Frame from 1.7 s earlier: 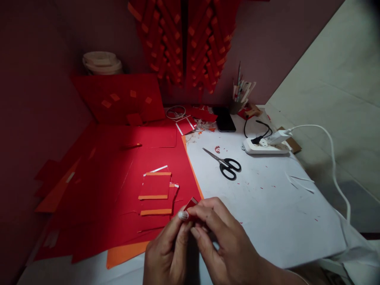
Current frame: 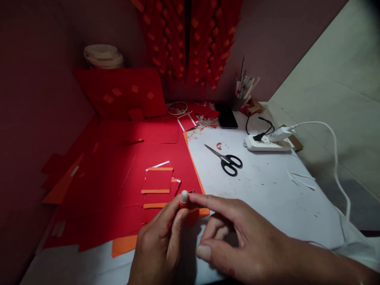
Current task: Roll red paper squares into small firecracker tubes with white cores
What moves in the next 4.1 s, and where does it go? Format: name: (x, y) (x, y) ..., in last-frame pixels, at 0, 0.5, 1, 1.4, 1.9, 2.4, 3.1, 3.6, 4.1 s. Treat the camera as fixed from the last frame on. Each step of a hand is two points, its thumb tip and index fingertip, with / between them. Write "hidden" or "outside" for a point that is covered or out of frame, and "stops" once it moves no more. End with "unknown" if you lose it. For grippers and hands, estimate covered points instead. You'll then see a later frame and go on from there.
red paper square with orange edge bands: (185, 206) (166, 205) (165, 201) (162, 203) (156, 199) (157, 199) (152, 199) (152, 202) (159, 204)
red marker with white cap: (184, 197) (166, 195) (165, 193) (162, 196) (143, 189) (143, 188) (134, 186) (135, 188) (141, 188)
left hand: (184, 211)/(188, 196) (165, 212)/(170, 198) (162, 208)/(167, 196) (160, 211)/(163, 198) (153, 201)/(157, 194) (153, 200)/(158, 193) (147, 196)/(152, 191) (148, 198)/(153, 195) (155, 198)/(159, 194)
right hand: (199, 255)/(181, 197) (181, 247)/(160, 198) (189, 244)/(167, 199) (181, 248)/(161, 201) (173, 251)/(161, 202) (173, 251)/(165, 204) (168, 251)/(160, 213) (167, 246)/(164, 217) (168, 234)/(177, 217)

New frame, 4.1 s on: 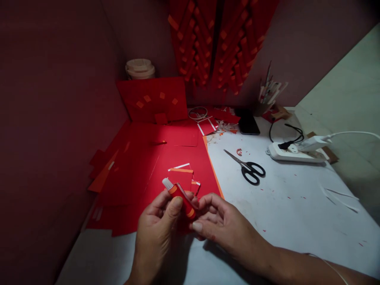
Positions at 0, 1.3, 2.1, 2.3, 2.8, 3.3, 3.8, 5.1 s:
red paper square with orange edge bands: (183, 201) (191, 204) (194, 215) (194, 214) (194, 214) (200, 213) (195, 212) (195, 201)
red marker with white cap: (168, 184) (167, 198) (169, 206) (167, 206) (169, 205) (186, 198) (181, 197) (177, 189)
left hand: (181, 195)/(183, 191) (186, 199)/(183, 197) (189, 212)/(184, 208) (186, 212)/(181, 208) (187, 212)/(181, 208) (197, 206)/(206, 204) (195, 203)/(195, 204) (190, 197)/(195, 193)
right hand: (193, 230)/(200, 216) (200, 217)/(204, 214) (211, 225)/(211, 225) (208, 224)/(211, 218) (204, 229)/(207, 220) (208, 225)/(206, 233) (200, 228)/(205, 222) (199, 214)/(204, 211)

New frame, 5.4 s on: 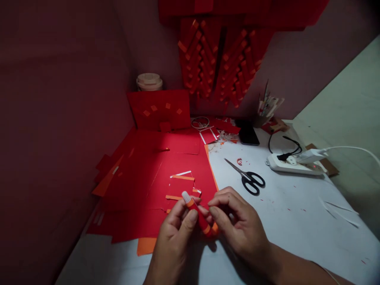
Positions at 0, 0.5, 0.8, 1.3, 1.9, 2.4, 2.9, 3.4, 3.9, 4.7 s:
red marker with white cap: (186, 197) (195, 209) (197, 213) (201, 224) (203, 225) (203, 226) (203, 225) (187, 208) (189, 211) (190, 212)
left hand: (196, 209)/(199, 203) (205, 222)/(207, 213) (205, 225)/(209, 215) (202, 232)/(205, 211) (201, 234)/(204, 213) (201, 234)/(204, 212) (200, 235)/(202, 212) (196, 219)/(197, 208) stops
right hand: (213, 209)/(209, 213) (208, 214)/(202, 215) (207, 214)/(200, 213) (207, 219)/(201, 219) (209, 218)/(201, 219) (209, 220)/(201, 219) (209, 219)/(202, 220) (206, 221)/(201, 218) (205, 225)/(191, 216) (202, 229)/(189, 217)

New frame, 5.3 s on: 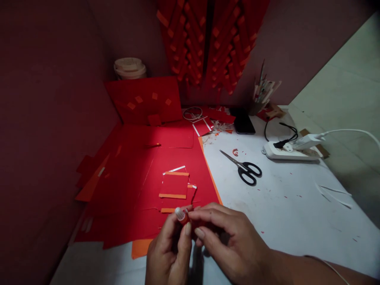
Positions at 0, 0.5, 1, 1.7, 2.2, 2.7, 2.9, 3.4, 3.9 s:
red paper square with orange edge bands: (186, 221) (198, 225) (200, 222) (201, 221) (201, 220) (202, 220) (201, 219) (200, 222) (193, 223)
red marker with white cap: (180, 214) (194, 227) (199, 230) (203, 230) (202, 229) (203, 228) (203, 229) (198, 228) (189, 220)
left hand: (191, 224)/(193, 214) (194, 234)/(197, 213) (193, 236)/(200, 212) (193, 236)/(201, 212) (194, 237)/(202, 212) (195, 235)/(203, 214) (192, 236)/(200, 211) (198, 236)/(202, 211) (195, 229)/(197, 211)
right hand: (198, 235)/(182, 222) (203, 223)/(193, 227) (202, 224)/(197, 226) (202, 221)/(201, 228) (202, 221)/(202, 228) (204, 222)/(203, 226) (205, 225)/(202, 226) stops

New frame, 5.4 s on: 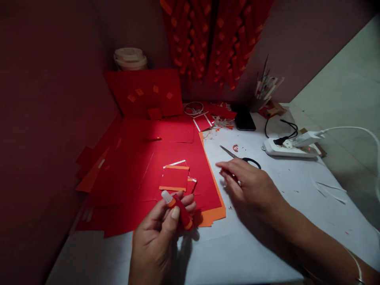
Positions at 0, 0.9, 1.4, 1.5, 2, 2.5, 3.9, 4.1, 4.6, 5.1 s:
red paper square with orange edge bands: (181, 212) (182, 215) (184, 217) (185, 213) (184, 213) (186, 212) (192, 204) (191, 207) (191, 210) (194, 208)
red marker with white cap: (167, 197) (165, 198) (160, 211) (160, 209) (158, 219) (160, 212) (172, 217) (170, 219) (170, 220) (176, 217)
left hand: (179, 205)/(181, 197) (182, 206)/(181, 202) (181, 215)/(179, 212) (182, 210)/(178, 198) (183, 214)/(179, 212) (182, 211)/(178, 201) (190, 212)/(185, 198) (189, 212)/(188, 204) (190, 213)/(187, 207) (192, 214)/(192, 208)
right hand: (227, 176)/(215, 170) (186, 238)/(203, 242) (190, 229)/(189, 227) (195, 224)/(192, 220) (196, 219)/(193, 208) (203, 221)/(197, 213) (201, 204)/(202, 197) (200, 206)/(201, 200) (198, 216)/(195, 199) (198, 219)/(195, 204)

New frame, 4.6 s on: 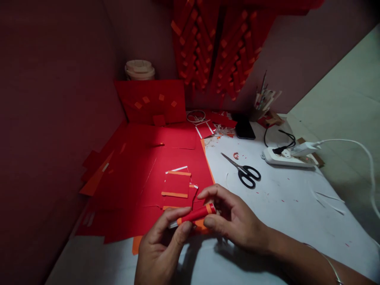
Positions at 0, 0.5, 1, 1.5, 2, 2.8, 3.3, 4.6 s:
red paper square with orange edge bands: (195, 215) (197, 214) (196, 221) (194, 209) (196, 212) (195, 202) (195, 205) (182, 176)
red marker with white cap: (174, 225) (179, 222) (211, 217) (169, 211) (174, 204) (182, 194) (178, 195) (223, 178)
left hand: (194, 219)/(190, 212) (196, 220)/(194, 214) (198, 225)/(199, 216) (192, 215)/(185, 202) (194, 208)/(190, 208) (197, 202)/(196, 196) (191, 201)/(188, 200) (178, 174)/(184, 176)
right hand: (202, 222)/(199, 205) (202, 225)/(198, 209) (204, 229)/(202, 221) (204, 217)/(202, 206) (204, 219)/(199, 215) (198, 208)/(198, 215) (197, 215)/(195, 213) (241, 185)/(241, 180)

